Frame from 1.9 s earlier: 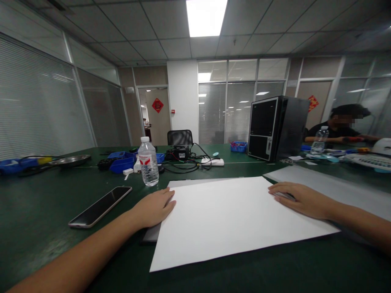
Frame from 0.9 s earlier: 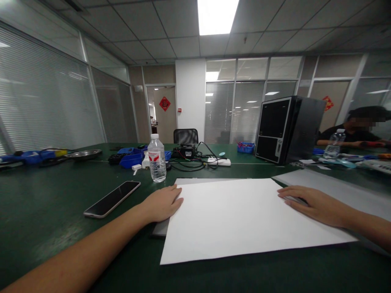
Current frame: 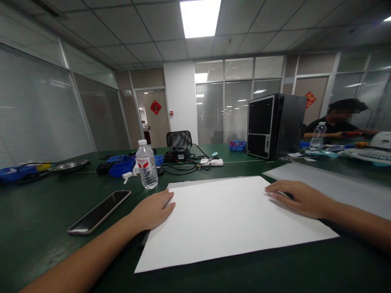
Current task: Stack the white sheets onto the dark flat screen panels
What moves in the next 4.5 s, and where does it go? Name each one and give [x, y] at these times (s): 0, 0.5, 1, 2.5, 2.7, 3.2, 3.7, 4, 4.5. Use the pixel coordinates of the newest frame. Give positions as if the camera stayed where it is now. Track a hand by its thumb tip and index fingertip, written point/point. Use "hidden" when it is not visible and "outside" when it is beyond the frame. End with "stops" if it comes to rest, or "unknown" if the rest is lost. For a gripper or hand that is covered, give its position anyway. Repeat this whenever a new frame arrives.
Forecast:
large white sheet: [222, 214] [222, 214] [222, 214] [224, 210] [224, 210] [224, 209] [225, 208] stops
left hand: [175, 203]/[174, 194] [178, 204]/[176, 195] [178, 204]/[176, 194] [183, 272]/[202, 211] [180, 282]/[204, 213] [183, 269]/[202, 214] [183, 256]/[199, 213] [183, 253]/[198, 213] [184, 252]/[198, 213]
right hand: [274, 197]/[266, 192] [276, 200]/[266, 192] [295, 244]/[260, 206] [289, 243]/[259, 210] [289, 243]/[259, 210] [289, 242]/[259, 210] stops

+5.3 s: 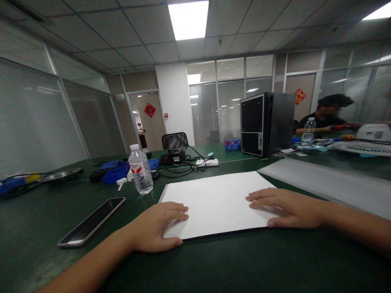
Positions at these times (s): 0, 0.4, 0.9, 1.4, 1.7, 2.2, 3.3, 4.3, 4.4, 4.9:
left hand: [178, 247]/[189, 219] [179, 247]/[189, 219] [179, 246]/[189, 219] [179, 246]/[189, 219] [180, 246]/[191, 219] [181, 245]/[191, 213] [179, 246]/[191, 214] [176, 206]/[178, 204] [172, 201]/[174, 199] [172, 204]/[172, 200]
right hand: [273, 225]/[251, 206] [270, 218]/[251, 204] [270, 214]/[253, 202] [270, 213]/[254, 201] [270, 213]/[253, 201] [268, 211]/[253, 199] [267, 210]/[252, 199] [266, 189]/[265, 185] stops

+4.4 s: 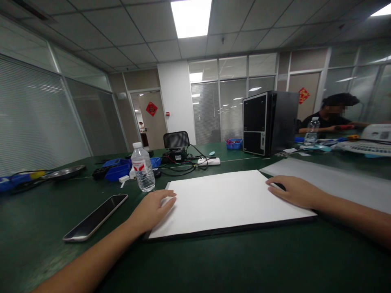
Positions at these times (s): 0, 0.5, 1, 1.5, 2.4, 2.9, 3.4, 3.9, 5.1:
translucent film sheet: [330, 181] [330, 181] [330, 180] [323, 183] [315, 176] [306, 175] [292, 167] [270, 187] [249, 191]
right hand: [269, 188]/[267, 184] [267, 188]/[265, 183] [297, 175]/[302, 174] [279, 183]/[284, 177] [284, 169]/[281, 164] [280, 170]/[276, 164] [288, 170]/[282, 159] [274, 193]/[262, 188] [272, 186]/[270, 182]

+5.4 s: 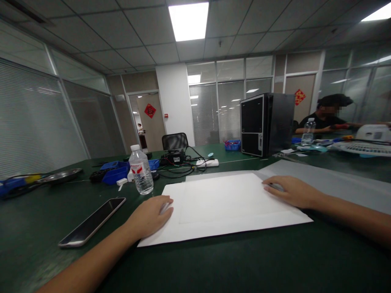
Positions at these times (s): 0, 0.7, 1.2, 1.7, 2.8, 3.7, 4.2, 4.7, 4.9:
translucent film sheet: [229, 195] [226, 198] [226, 198] [219, 201] stops
translucent film sheet: [327, 181] [327, 181] [327, 181] [327, 181] [325, 181] [329, 180] [284, 183] [277, 184] [276, 185]
right hand: [266, 188]/[263, 185] [266, 187]/[264, 183] [268, 186]/[267, 181] [266, 188]/[262, 182] [274, 184]/[274, 178] [283, 180]/[288, 182] [271, 194]/[263, 191] [274, 184]/[273, 179] [274, 184]/[274, 181]

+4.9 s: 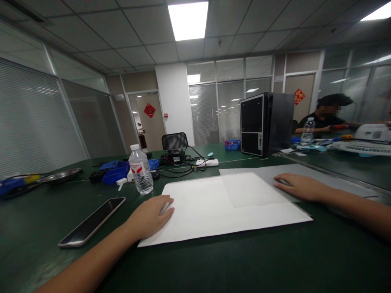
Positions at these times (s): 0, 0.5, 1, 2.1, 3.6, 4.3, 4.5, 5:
translucent film sheet: [276, 184] [267, 190] [260, 195] stops

